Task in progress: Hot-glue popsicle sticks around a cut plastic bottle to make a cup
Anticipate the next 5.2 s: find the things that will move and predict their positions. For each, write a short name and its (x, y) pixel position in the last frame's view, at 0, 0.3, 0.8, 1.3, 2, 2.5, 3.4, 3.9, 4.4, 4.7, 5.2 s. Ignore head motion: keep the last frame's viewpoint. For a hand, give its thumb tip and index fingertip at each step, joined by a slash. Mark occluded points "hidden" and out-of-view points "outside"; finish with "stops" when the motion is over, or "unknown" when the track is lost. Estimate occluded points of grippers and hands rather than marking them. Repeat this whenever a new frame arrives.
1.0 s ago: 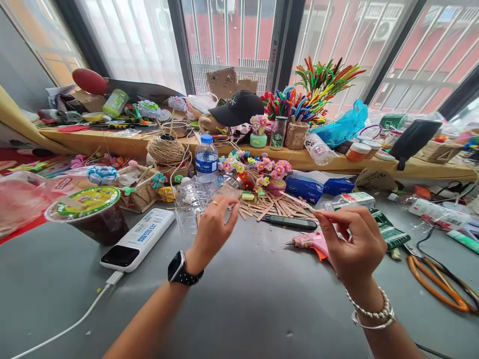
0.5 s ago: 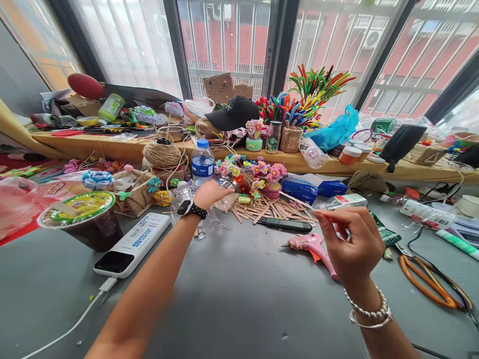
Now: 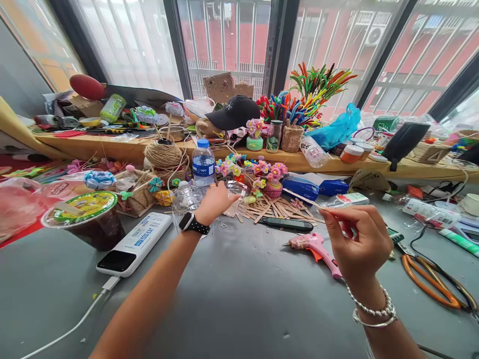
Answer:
cut clear plastic bottle with glued sticks: (235, 195) (241, 197) (246, 204) (248, 210) (265, 220) (265, 221) (268, 224) (263, 214) (264, 219) (260, 210) (254, 208)
wooden popsicle stick: (302, 197) (303, 197) (304, 196) (301, 197) (271, 178) (277, 179) (289, 179) (288, 177) (291, 176) (287, 179) (292, 187)
left hand: (239, 197)/(224, 187) (244, 200)/(230, 188) (257, 196)/(243, 193) (260, 212)/(249, 196) (251, 209)/(262, 205) (248, 209)/(265, 215) (251, 236)/(267, 216) (251, 222)/(258, 211) (255, 233)/(259, 211) (248, 218)/(257, 209) (245, 215)/(245, 204)
right hand: (323, 213)/(328, 214) (325, 213)/(331, 214) (326, 212)/(331, 214) (321, 210)/(325, 211) (292, 189)/(293, 192) (296, 189)/(298, 193) (302, 188)/(303, 193) (304, 190)/(305, 193) (306, 190)/(307, 194) (301, 191)/(302, 196) (309, 189)/(311, 197)

